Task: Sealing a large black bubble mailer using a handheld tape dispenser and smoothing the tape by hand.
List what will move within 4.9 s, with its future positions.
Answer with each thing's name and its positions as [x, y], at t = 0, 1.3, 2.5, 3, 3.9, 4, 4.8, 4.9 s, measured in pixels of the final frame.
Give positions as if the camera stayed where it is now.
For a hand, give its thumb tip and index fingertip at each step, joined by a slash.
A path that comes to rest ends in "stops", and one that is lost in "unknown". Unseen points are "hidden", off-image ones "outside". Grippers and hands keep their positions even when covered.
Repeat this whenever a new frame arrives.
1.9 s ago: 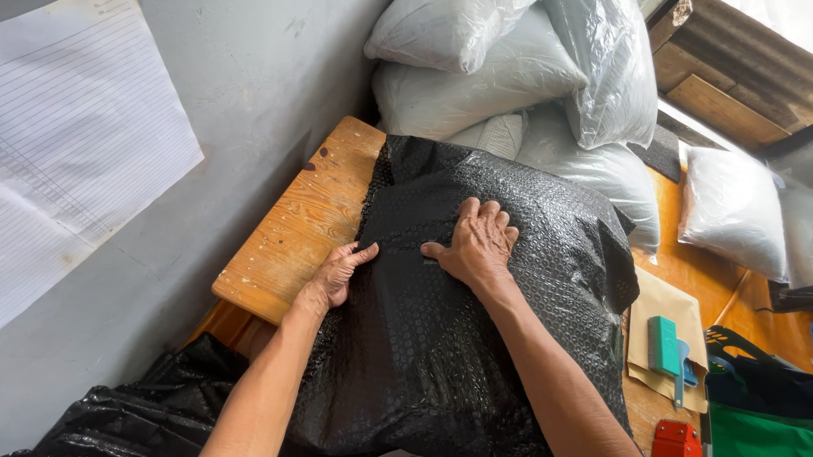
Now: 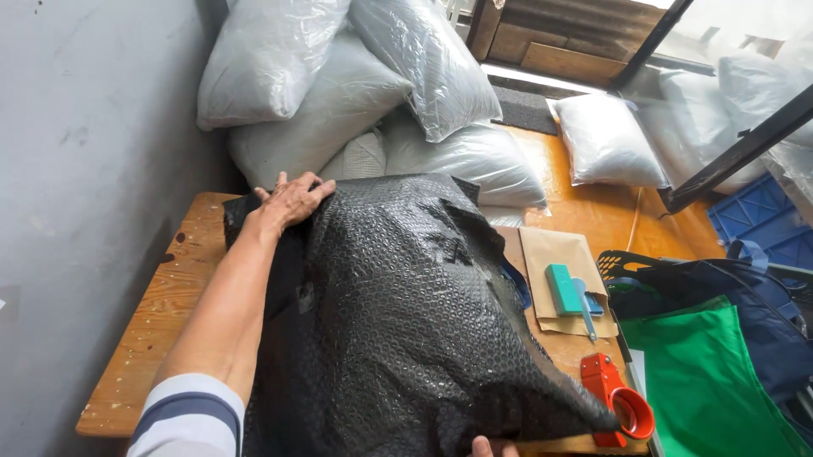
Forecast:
large black bubble mailer: [394, 317] [367, 299] [368, 296] [368, 306] [379, 302] [379, 300] [365, 296] [364, 296]
left hand: [334, 180]/[320, 184] [293, 368]/[236, 325] [342, 358]/[331, 356] [257, 407]/[238, 419] [227, 374]/[197, 386] [236, 385]/[193, 382] [427, 372]/[429, 360] [451, 381]/[451, 380]
right hand: [477, 437]/[491, 418] [434, 372]/[443, 357] [401, 352]/[392, 357] [319, 424]/[322, 413] [326, 407]/[332, 381] [376, 394]/[381, 373] [472, 390]/[482, 368] [473, 385]/[480, 374]

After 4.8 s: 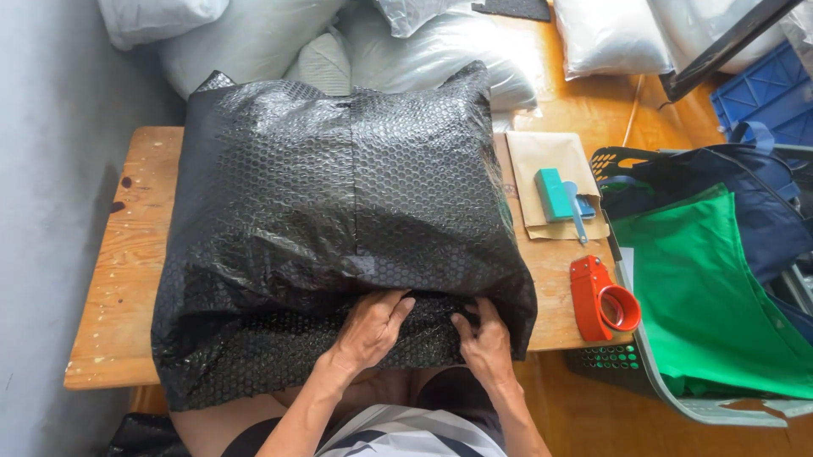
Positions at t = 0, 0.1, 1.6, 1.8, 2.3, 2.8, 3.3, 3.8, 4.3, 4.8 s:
red tape dispenser: [601, 300] [601, 300] [601, 300] [601, 300] [601, 300] [601, 300] [601, 300] [596, 291] [588, 329] [511, 403]
left hand: [408, 306]/[411, 294] [434, 313]/[435, 312] [477, 310]/[482, 303] [470, 316]/[480, 305] [438, 316]/[452, 300] [471, 308]/[482, 303] [484, 311]/[492, 302] [473, 328]/[474, 324] [505, 324]/[512, 327] [468, 321]/[490, 309]
right hand: [459, 320]/[469, 299] [461, 316]/[469, 304] [440, 344]/[446, 332] [478, 327]/[488, 316] [464, 316]/[467, 308] [451, 351]/[509, 328] [455, 360]/[508, 334] [591, 308]/[600, 303] [584, 335]/[589, 334] [519, 425]/[515, 394]

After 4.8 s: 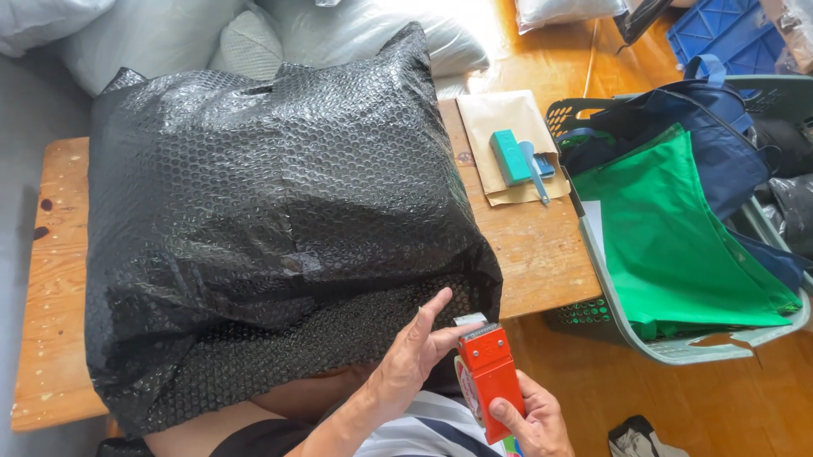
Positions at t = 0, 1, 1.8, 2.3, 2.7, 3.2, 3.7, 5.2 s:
red tape dispenser: [490, 381] [446, 392] [444, 401] [450, 394] [451, 395] [448, 393] [447, 392] [536, 239]
strip of clear tape: hidden hidden hidden hidden hidden [439, 334] [436, 335] [467, 321]
left hand: [421, 313]/[451, 293] [417, 330]/[412, 310] [414, 335]/[408, 307] [417, 332]/[411, 302] [433, 357]/[410, 297] [436, 367]/[413, 298] [435, 366]/[412, 298] [414, 340]/[445, 296]
right hand: [494, 405]/[489, 374] [446, 415]/[442, 389] [432, 439]/[434, 403] [437, 419]/[436, 398] [436, 429]/[440, 401] [430, 420]/[436, 397] [430, 423]/[434, 392] [512, 255]/[539, 252]

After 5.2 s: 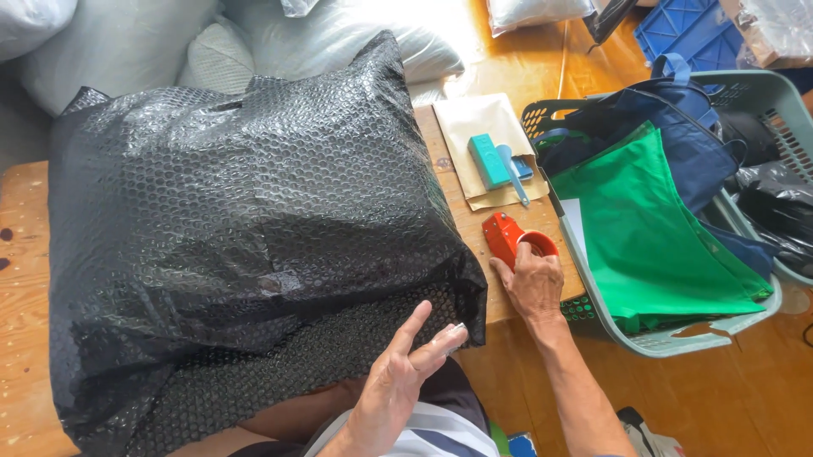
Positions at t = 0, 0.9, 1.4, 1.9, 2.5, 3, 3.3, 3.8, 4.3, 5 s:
red tape dispenser: [517, 244] [522, 255] [522, 255] [522, 255] [522, 255] [522, 255] [529, 250] [493, 388] [447, 404] [439, 405]
strip of clear tape: [450, 333] [463, 348] [459, 360] [522, 326] [517, 326] [522, 321] stops
left hand: [396, 355]/[427, 307] [435, 396]/[436, 318] [428, 392]/[433, 308] [383, 353]/[395, 304] [394, 351]/[392, 305] [397, 347]/[394, 308] [411, 347]/[416, 322] [400, 340]/[435, 317] [410, 350]/[409, 318] [394, 348]/[406, 319]
right hand: [495, 260]/[520, 256] [467, 360]/[468, 350] [471, 376]/[477, 370] [533, 333]/[537, 338] [526, 323]/[528, 329] [531, 288]/[552, 274] [515, 264]/[534, 266] [504, 413]/[492, 386] [451, 434]/[443, 406] [424, 439]/[428, 405]

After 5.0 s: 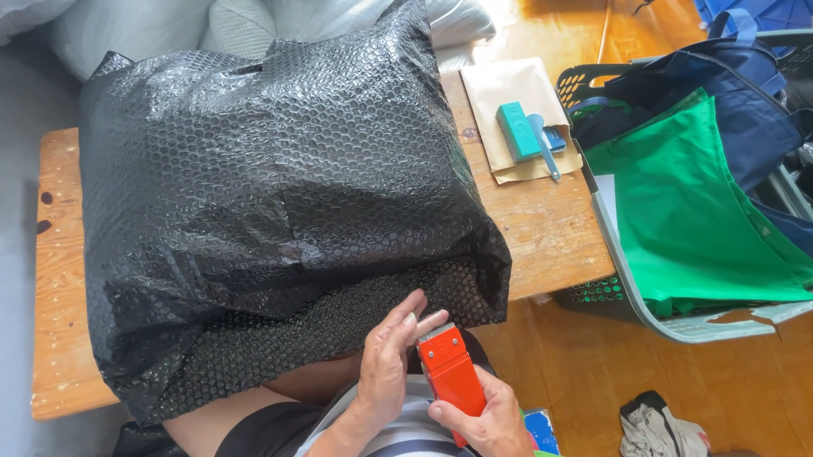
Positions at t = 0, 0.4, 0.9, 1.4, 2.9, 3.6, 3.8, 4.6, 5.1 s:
red tape dispenser: [452, 381] [453, 380] [452, 386] [454, 385] [467, 395] [542, 217] [530, 211] [537, 221] [537, 221]
strip of clear tape: hidden hidden [440, 318] [444, 323] [464, 337] [447, 299] [435, 299] [456, 315] [459, 327]
left hand: [408, 323]/[421, 295] [383, 317]/[413, 288] [437, 358]/[410, 290] [437, 363]/[418, 289] [461, 368]/[480, 337] [413, 359]/[418, 272] [395, 355]/[408, 269] [445, 392]/[431, 289] [462, 417]/[434, 299]
right hand: [437, 413]/[441, 380] [444, 412]/[439, 385] [438, 418]/[434, 388] [442, 419]/[442, 398] [456, 431]/[450, 399] [516, 237]/[552, 225] [503, 232]/[536, 207] [468, 325]/[465, 317] [466, 339]/[466, 331]

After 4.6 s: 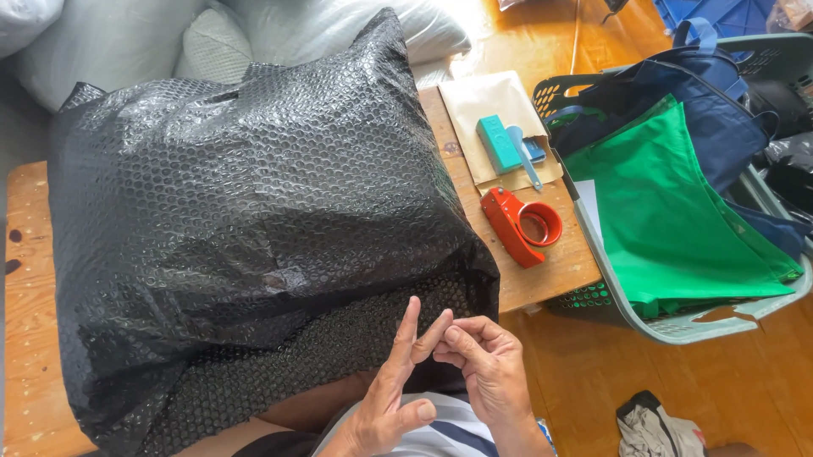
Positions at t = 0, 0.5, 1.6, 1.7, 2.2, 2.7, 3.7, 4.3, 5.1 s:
red tape dispenser: [520, 226] [520, 226] [520, 226] [520, 226] [520, 226] [520, 226] [535, 258] [432, 369] [406, 385]
strip of clear tape: [443, 328] [446, 340] [559, 312] [560, 310] [566, 308] [565, 308] hidden [552, 315] [552, 315]
left hand: [433, 406]/[416, 303] [452, 430]/[419, 313] [424, 372]/[396, 298] [424, 372]/[395, 297] [421, 364]/[394, 297] [393, 338]/[376, 301] [391, 314]/[408, 297] [362, 329]/[370, 282] [363, 331]/[347, 299]
right hand: [457, 336]/[453, 329] [455, 350]/[455, 342] [563, 303]/[569, 309] [564, 300]/[570, 306] [564, 296]/[572, 305] [568, 295]/[578, 302] [535, 267]/[534, 270] [438, 389]/[425, 361] [403, 429]/[403, 396]

